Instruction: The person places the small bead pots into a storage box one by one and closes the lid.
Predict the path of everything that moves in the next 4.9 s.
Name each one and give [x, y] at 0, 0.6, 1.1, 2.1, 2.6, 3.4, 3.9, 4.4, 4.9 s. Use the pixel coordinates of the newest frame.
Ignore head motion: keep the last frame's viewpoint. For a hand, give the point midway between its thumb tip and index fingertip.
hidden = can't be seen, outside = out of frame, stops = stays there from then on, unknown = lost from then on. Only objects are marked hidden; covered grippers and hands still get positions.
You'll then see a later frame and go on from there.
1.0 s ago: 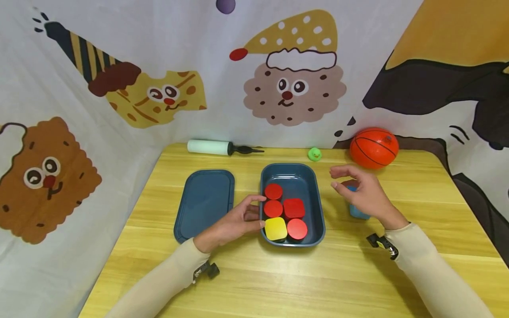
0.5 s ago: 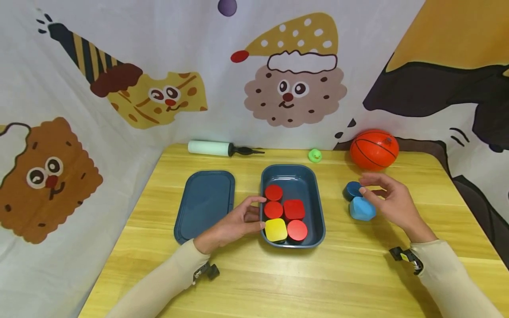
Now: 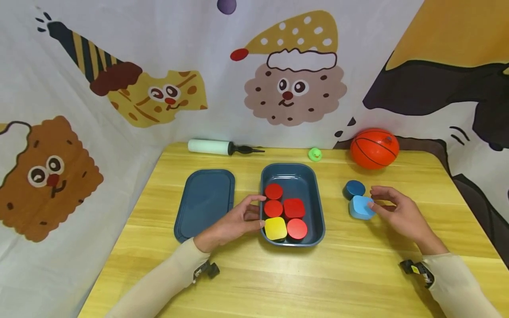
light blue square bead pot: [362, 208] [361, 207] [360, 207] [336, 187] [313, 182] [293, 186] stops
right hand: [373, 197] [367, 210] [366, 208] [340, 188] [317, 183] [296, 187] [294, 191] [297, 186] [313, 175]

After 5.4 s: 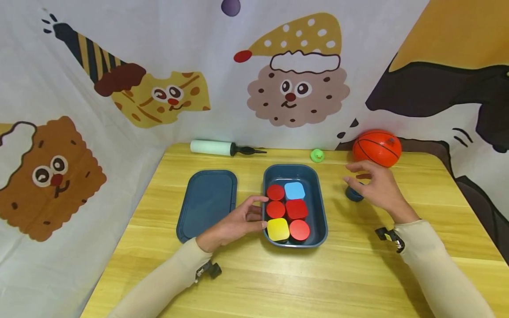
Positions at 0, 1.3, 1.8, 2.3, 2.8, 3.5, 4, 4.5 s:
dark blue round bead pot: [354, 193] [356, 190] [351, 179] [335, 170] [308, 167] [284, 174] [281, 176] [279, 178]
right hand: [347, 174] [359, 191] [355, 180] [338, 169] [310, 167] [285, 175] stops

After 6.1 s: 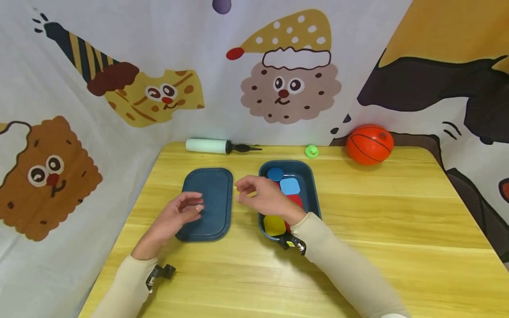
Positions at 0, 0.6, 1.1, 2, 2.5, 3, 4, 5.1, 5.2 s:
dark blue storage box lid: [205, 204] [205, 204] [204, 204] [200, 201] [202, 194] [224, 193] [266, 166] [279, 174] [279, 176]
left hand: [201, 202] [185, 209] [178, 213] [173, 212] [173, 206] [194, 204] [237, 186] [245, 169] [245, 169]
right hand: [236, 194] [218, 200] [228, 208] [229, 206] [232, 199] [256, 183] [304, 152] [316, 159] [316, 162]

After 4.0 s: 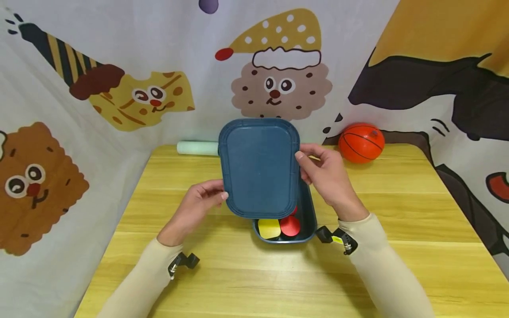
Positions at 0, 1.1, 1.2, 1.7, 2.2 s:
dark blue storage box lid: [259, 168] [272, 176] [272, 178] [276, 185] [280, 195]
left hand: [230, 189] [238, 171] [238, 171] [241, 170] [251, 178]
right hand: [296, 153] [309, 160] [309, 162] [310, 176] [309, 192]

